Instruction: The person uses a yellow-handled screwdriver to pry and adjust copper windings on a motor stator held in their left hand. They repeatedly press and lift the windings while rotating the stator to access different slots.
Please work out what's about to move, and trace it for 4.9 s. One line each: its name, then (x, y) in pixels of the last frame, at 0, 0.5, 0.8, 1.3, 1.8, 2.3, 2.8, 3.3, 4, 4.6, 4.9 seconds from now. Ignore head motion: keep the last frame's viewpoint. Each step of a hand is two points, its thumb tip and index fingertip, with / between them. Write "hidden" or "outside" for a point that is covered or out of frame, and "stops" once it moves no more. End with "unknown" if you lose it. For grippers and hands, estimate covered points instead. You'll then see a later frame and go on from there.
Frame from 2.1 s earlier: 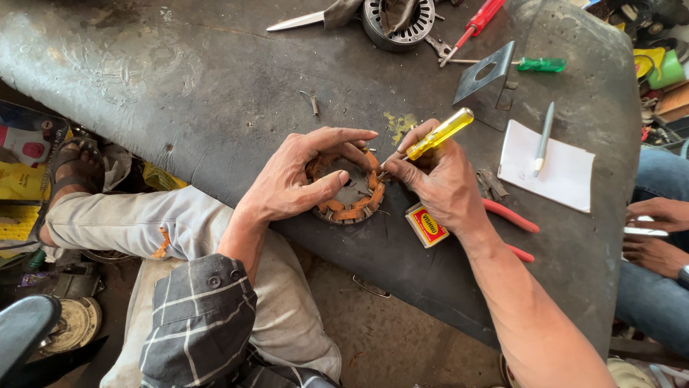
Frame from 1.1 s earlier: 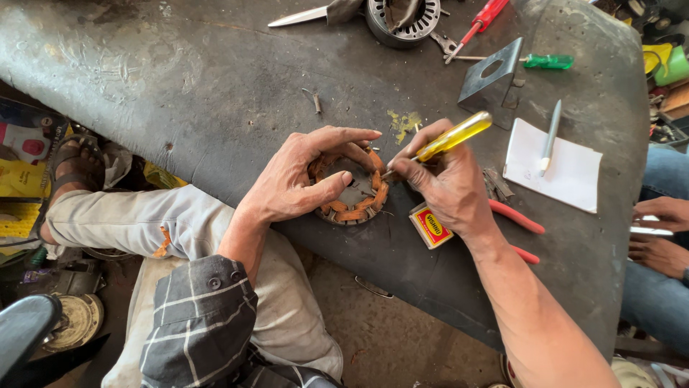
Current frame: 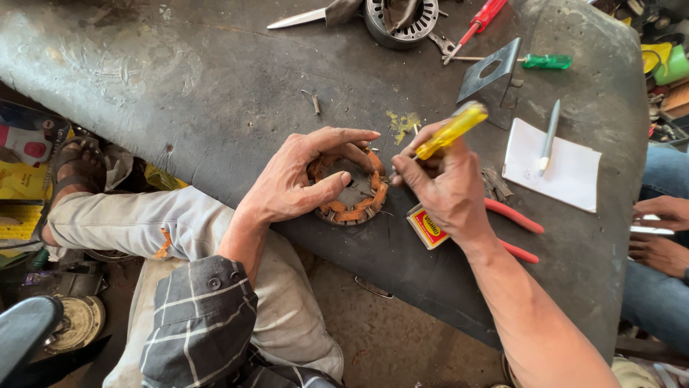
yellow-handled screwdriver: (438, 141) (430, 148) (429, 148) (432, 149) (428, 151) (437, 149) (438, 149) (436, 152) (438, 160) (438, 158) (437, 164)
right hand: (394, 159)/(415, 141) (384, 169)/(403, 154) (386, 171)/(404, 155) (388, 170)/(406, 154) (387, 171)/(404, 156) (391, 170)/(413, 153) (392, 170)/(413, 154) (392, 173)/(410, 159) (394, 174)/(414, 161) (394, 179)/(411, 165) (392, 182)/(409, 173)

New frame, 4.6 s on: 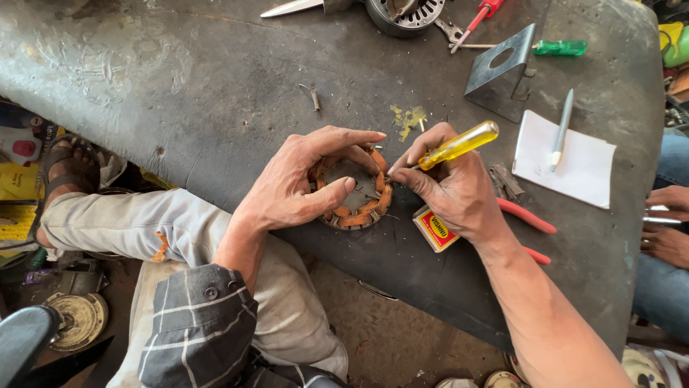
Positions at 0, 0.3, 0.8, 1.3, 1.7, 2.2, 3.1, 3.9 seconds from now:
yellow-handled screwdriver: (444, 152) (442, 158) (448, 148) (447, 143) (446, 145) (442, 145) (433, 140) (429, 163)
right hand: (398, 175)/(415, 160) (396, 177)/(413, 168) (400, 168)/(421, 157) (403, 167)/(419, 150) (399, 169)/(415, 151) (394, 173)/(410, 152) (385, 177)/(405, 157) (380, 176)/(400, 167)

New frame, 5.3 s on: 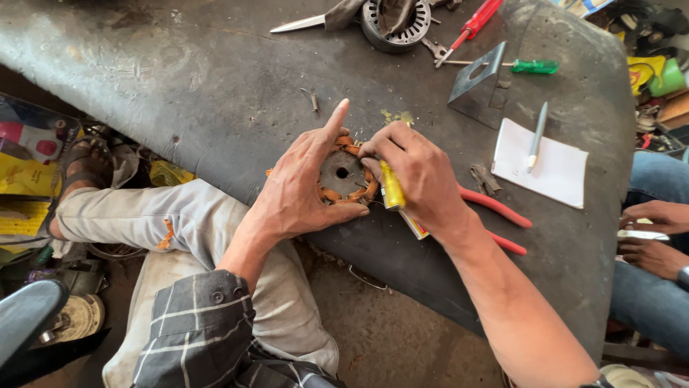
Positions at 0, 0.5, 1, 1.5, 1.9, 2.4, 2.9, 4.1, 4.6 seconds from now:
yellow-handled screwdriver: (390, 181) (406, 172) (403, 174) (410, 174) (409, 174) (406, 174) (404, 176) (409, 171) (420, 168)
left hand: (361, 213)/(339, 103) (313, 166)/(323, 93) (332, 156)/(341, 108) (331, 146)/(316, 100) (317, 123)/(298, 78) (340, 165)/(325, 92) (336, 146)/(339, 100) (331, 149)/(342, 95) (331, 150)/(335, 102)
right hand: (364, 164)/(368, 154) (381, 150)/(382, 142) (379, 154)/(380, 144) (382, 154)/(385, 145) (384, 156)/(383, 146) (381, 158)/(383, 147) (378, 159)/(381, 148) (382, 156)/(380, 146) (380, 161)/(374, 145)

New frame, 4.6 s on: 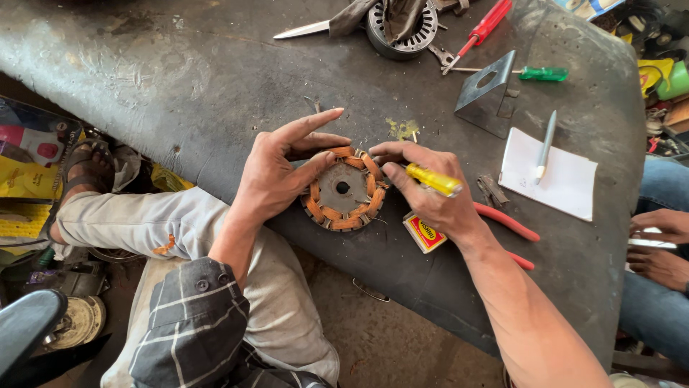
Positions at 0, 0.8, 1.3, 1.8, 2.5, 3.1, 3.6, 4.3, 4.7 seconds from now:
motor stator with copper windings: (343, 190) (345, 191) (346, 186) (344, 185) (344, 189) (339, 196) (339, 190) (332, 183) (335, 177)
yellow-handled screwdriver: (424, 176) (422, 183) (421, 240) (419, 239) (424, 197) (432, 199) (434, 191) (429, 201) (430, 197)
left hand: (334, 157)/(339, 108) (335, 162)/(342, 111) (336, 161)/(344, 115) (333, 160)/(342, 114) (336, 159)/(346, 119) (328, 165)/(342, 124) (338, 225)/(343, 121) (338, 223)/(322, 101) (336, 211)/(337, 97)
right hand: (384, 168)/(378, 152) (389, 168)/(376, 153) (384, 240)/(395, 212) (387, 221)/(397, 212) (393, 181)/(388, 160) (384, 193)/(378, 168) (384, 188)/(378, 166) (380, 185)/(378, 162) (380, 179)/(382, 156)

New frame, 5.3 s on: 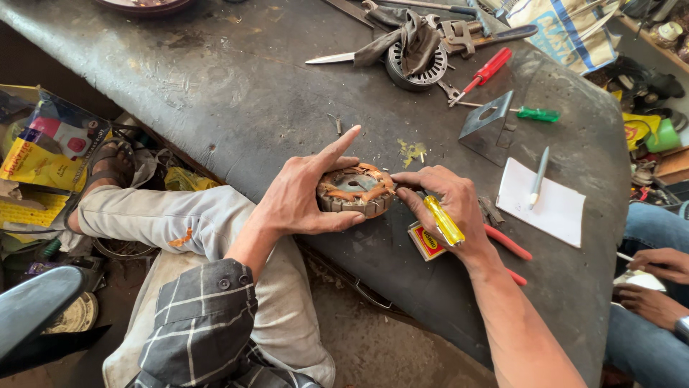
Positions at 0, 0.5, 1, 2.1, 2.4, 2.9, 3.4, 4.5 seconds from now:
motor stator with copper windings: (355, 191) (361, 199) (360, 201) (351, 206) (343, 199) (339, 198) (339, 200) (332, 204)
yellow-handled screwdriver: (438, 213) (438, 214) (439, 214) (417, 227) (407, 228) (411, 230) (424, 201) (406, 224)
left hand: (354, 219)/(353, 122) (367, 234)/(357, 126) (368, 238)/(358, 128) (343, 256)/(355, 144) (328, 247)/(340, 133) (314, 240)/(336, 141) (335, 254)/(347, 144) (328, 248)/(336, 131)
right hand: (398, 194)/(396, 177) (402, 194)/(399, 185) (402, 195)/(400, 187) (392, 226)/(384, 191) (376, 233)/(370, 198) (374, 227)/(372, 190) (392, 192)/(393, 173) (373, 223)/(375, 189)

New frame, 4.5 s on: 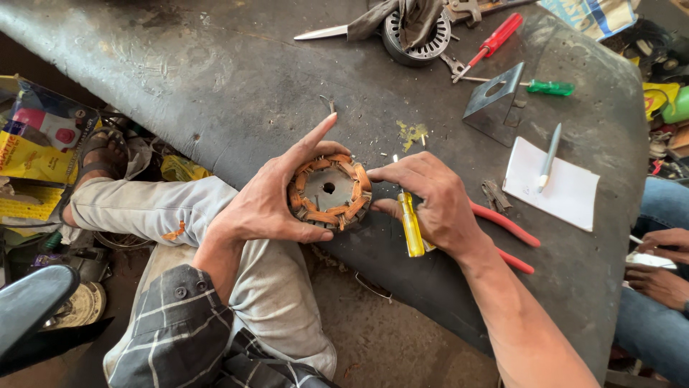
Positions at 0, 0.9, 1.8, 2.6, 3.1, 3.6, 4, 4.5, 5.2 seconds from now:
motor stator with copper windings: (329, 192) (358, 183) (363, 182) (362, 183) stops
yellow-handled screwdriver: (407, 210) (431, 190) (463, 186) (428, 206) (436, 195) (456, 183) (442, 195) (440, 193) (452, 174)
left hand: (326, 237)/(331, 113) (351, 162)/(353, 109) (359, 188)/(353, 114) (361, 191)/(358, 116) (360, 192)/(358, 118) (359, 190)/(358, 116) (359, 191)/(360, 117) (358, 191)/(359, 118) (359, 200)/(366, 124)
right hand: (373, 209)/(374, 174) (391, 168)/(392, 157) (450, 167)/(425, 147) (389, 194)/(401, 186) (396, 190)/(404, 183) (414, 176)/(425, 170) (401, 183)/(412, 179) (401, 179)/(408, 177) (414, 180)/(424, 168)

